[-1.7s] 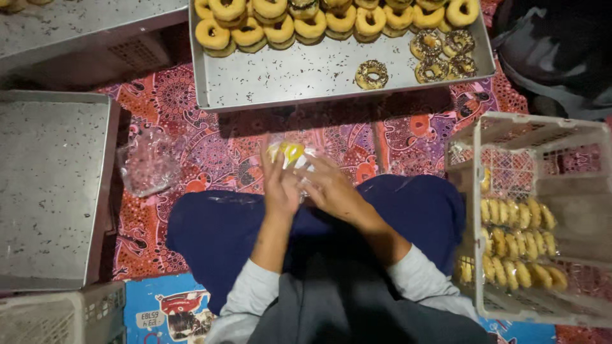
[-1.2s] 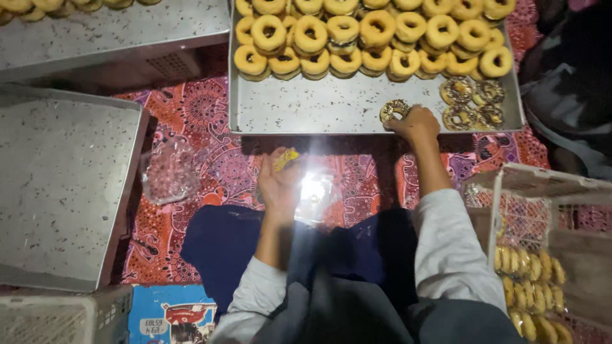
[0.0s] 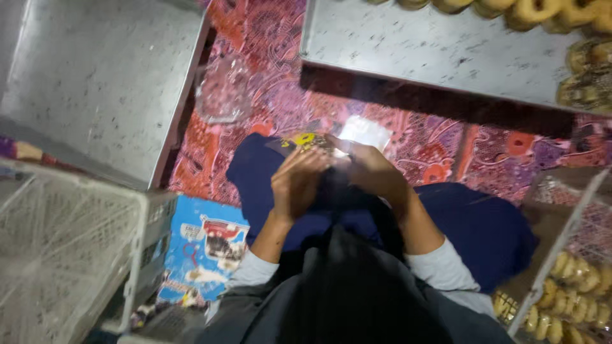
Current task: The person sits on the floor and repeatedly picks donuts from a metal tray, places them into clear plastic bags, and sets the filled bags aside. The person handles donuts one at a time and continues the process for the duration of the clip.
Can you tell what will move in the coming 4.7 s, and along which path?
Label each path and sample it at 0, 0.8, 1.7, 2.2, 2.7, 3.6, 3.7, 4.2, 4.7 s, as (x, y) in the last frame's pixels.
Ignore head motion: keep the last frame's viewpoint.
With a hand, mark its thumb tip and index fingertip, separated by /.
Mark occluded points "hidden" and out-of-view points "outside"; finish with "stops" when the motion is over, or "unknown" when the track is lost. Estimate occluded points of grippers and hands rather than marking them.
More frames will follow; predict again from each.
chocolate sprinkle donut: (320, 148) (297, 176) (305, 185) (281, 155) (374, 146) (419, 156) stops
clear plastic bag with yellow logo: (310, 144) (301, 166) (305, 184) (281, 156) (374, 146) (419, 156) stops
clear plastic bag with yellow logo: hidden hidden hidden hidden hidden (371, 133) (371, 132) (387, 139) (421, 152)
left hand: (320, 167)/(323, 157) (281, 174)/(282, 168) (288, 180)/(292, 174) (269, 175)/(267, 177) (354, 149)/(353, 141) (371, 137)/(370, 115) (375, 143)/(372, 119) (385, 139)/(385, 140) (408, 134)/(408, 129)
right hand: (333, 162)/(327, 139) (301, 146)/(295, 136) (319, 168)/(307, 166) (306, 160)/(307, 157) (380, 146)/(378, 143) (381, 138)/(380, 130) (382, 145)/(381, 134) (418, 143)/(433, 122) (441, 160)/(448, 144)

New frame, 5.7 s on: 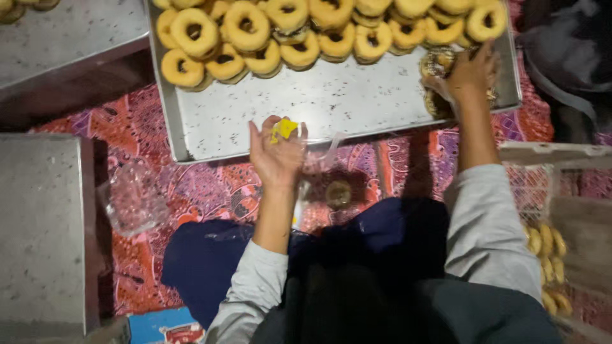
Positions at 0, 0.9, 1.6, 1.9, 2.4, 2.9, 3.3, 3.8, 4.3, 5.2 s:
chocolate sprinkle donut: (438, 67) (263, 181) (218, 245) (201, 286) (217, 300) (207, 298) (210, 291) (214, 285) (192, 270) (347, 195)
clear plastic bag with yellow logo: (292, 139) (261, 153) (229, 228) (215, 269) (230, 282) (218, 282) (219, 282) (221, 281) (194, 268) (347, 195)
left hand: (252, 125)/(274, 122) (260, 194)/(263, 172) (209, 260)/(207, 252) (171, 284)/(183, 274) (188, 288)/(195, 279) (179, 290)/(190, 279) (186, 291)/(195, 278) (159, 296)/(163, 284) (169, 294)/(176, 300) (287, 204)/(287, 199)
right hand: (424, 79)/(463, 44) (265, 198)/(266, 163) (236, 243)/(232, 232) (224, 229)/(208, 217) (210, 272)/(207, 255) (199, 299)/(188, 296) (187, 274)/(168, 262) (214, 282)/(205, 273) (204, 268)/(209, 266) (302, 195)/(307, 184)

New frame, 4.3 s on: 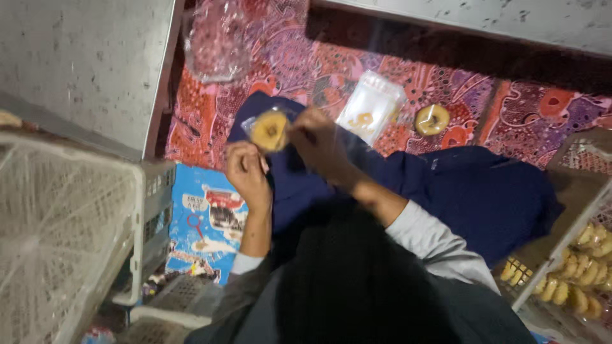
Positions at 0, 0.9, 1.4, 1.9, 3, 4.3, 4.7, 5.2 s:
chocolate sprinkle donut: (271, 131) (441, 124) stops
chocolate sprinkle donut: outside outside outside outside (429, 98) (287, 156) stops
clear plastic bag with yellow logo: (269, 130) (439, 124) stops
clear plastic bag with yellow logo: hidden (390, 106) (407, 99) (415, 68) (411, 79) (287, 150) stops
left hand: (252, 144)/(257, 152) (385, 104)/(388, 98) (398, 91)/(402, 80) (406, 48)/(402, 44) (371, 59)/(388, 35) (271, 150)/(275, 145) (278, 153)/(279, 146) (254, 143)/(258, 135)
right hand: (295, 133)/(299, 134) (409, 100)/(419, 89) (406, 113)/(416, 91) (605, 49)/outside (417, 106)/(459, 64) (291, 164)/(291, 160) (295, 133)/(290, 117) (295, 147)/(286, 143)

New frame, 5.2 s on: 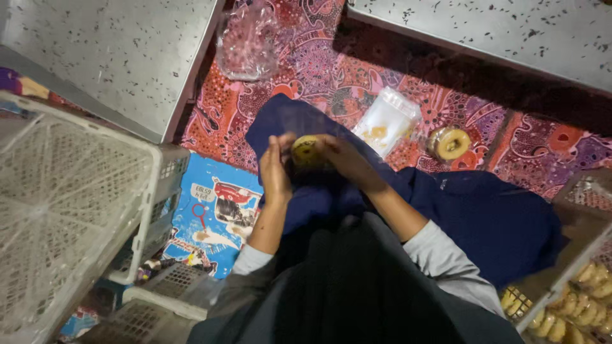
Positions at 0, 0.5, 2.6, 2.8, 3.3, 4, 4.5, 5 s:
chocolate sprinkle donut: (308, 151) (316, 137) hidden hidden hidden hidden hidden hidden
chocolate sprinkle donut: outside outside outside outside outside outside outside (523, 114)
clear plastic bag with yellow logo: (308, 148) (314, 137) hidden hidden hidden hidden hidden hidden
clear plastic bag with yellow logo: hidden hidden (423, 122) (435, 121) (512, 113) (521, 61) (480, 47) (510, 81)
left hand: (277, 134)/(281, 127) (302, 138)/(299, 149) (411, 113)/(416, 109) (426, 119)/(432, 115) (469, 107)/(477, 97) (484, 36)/(482, 34) (446, 19)/(459, 22) (449, 45)/(470, 22)
right hand: (316, 143)/(307, 139) (337, 139)/(339, 139) (497, 143)/(508, 131) (447, 117)/(463, 101) (496, 127)/(509, 110) outside outside (474, 130)/(523, 97)

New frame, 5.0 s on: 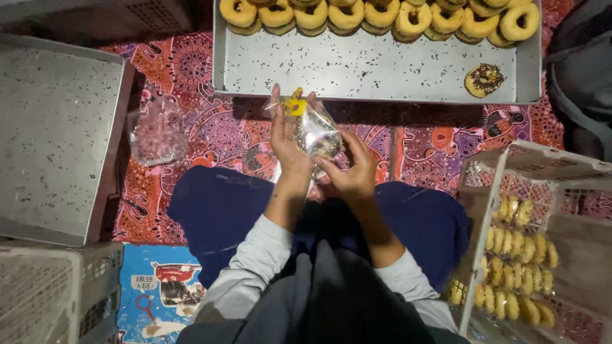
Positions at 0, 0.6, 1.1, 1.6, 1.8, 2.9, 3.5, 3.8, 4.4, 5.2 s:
chocolate sprinkle donut: (320, 141) (284, 139) (228, 218) (219, 229) (212, 233) (315, 166) (347, 172) stops
chocolate sprinkle donut: (484, 80) (484, 80) (484, 80) (484, 80) (484, 80) (484, 80) (484, 80) (484, 80) (480, 78) (301, 144)
clear plastic bag with yellow logo: (308, 122) (280, 128) (243, 208) (229, 223) (219, 224) (315, 167) (347, 172) stops
clear plastic bag with yellow logo: hidden hidden hidden hidden hidden hidden (291, 151) (296, 153) (305, 119) (276, 128)
left hand: (276, 109)/(286, 91) (306, 167)/(303, 161) (221, 208)/(224, 203) (215, 217)/(217, 211) (190, 223)/(194, 213) (287, 164)/(280, 153) (295, 152)/(285, 137) (296, 148)/(296, 139) (286, 108)/(291, 109) (245, 117)/(256, 98)
right hand: (317, 160)/(335, 129) (292, 152)/(299, 126) (238, 197)/(238, 192) (216, 208)/(201, 195) (233, 212)/(232, 195) (322, 159)/(321, 155) (303, 149)/(301, 145) (299, 151)/(301, 132) (434, 86)/(472, 76) (291, 158)/(297, 124)

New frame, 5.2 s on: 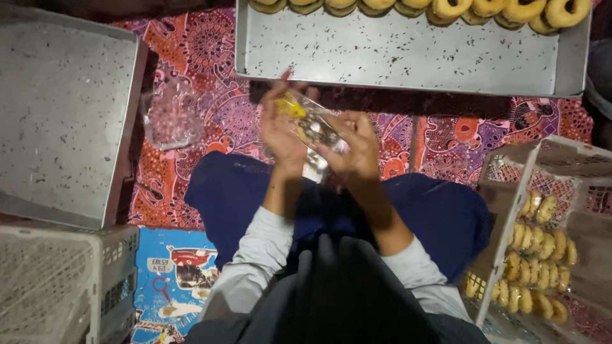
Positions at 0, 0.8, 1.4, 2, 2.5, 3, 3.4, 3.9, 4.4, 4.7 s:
chocolate sprinkle donut: (320, 132) (230, 209) (215, 216) (217, 182) (334, 157) (362, 160) stops
chocolate sprinkle donut: hidden hidden hidden hidden hidden hidden hidden hidden (313, 67) (286, 119)
clear plastic bag with yellow logo: (306, 119) (213, 211) (200, 215) (211, 183) (332, 157) (362, 160) stops
clear plastic bag with yellow logo: hidden hidden hidden hidden hidden (320, 147) (302, 147) (261, 104) (237, 100) (234, 104)
left hand: (267, 103)/(278, 82) (213, 196)/(225, 191) (203, 207)/(211, 204) (212, 200)/(216, 202) (309, 155)/(306, 151) (320, 144)/(322, 141) (293, 127)/(289, 125) (240, 98)/(233, 94) (202, 98)/(223, 87) (204, 101)/(226, 88)
right hand: (316, 149)/(324, 113) (234, 206)/(229, 198) (252, 166)/(253, 164) (248, 175)/(250, 178) (341, 150)/(340, 148) (332, 137)/(334, 129) (308, 143)/(309, 130) (308, 59)/(302, 65) (318, 88)/(327, 40) (291, 135)/(296, 105)

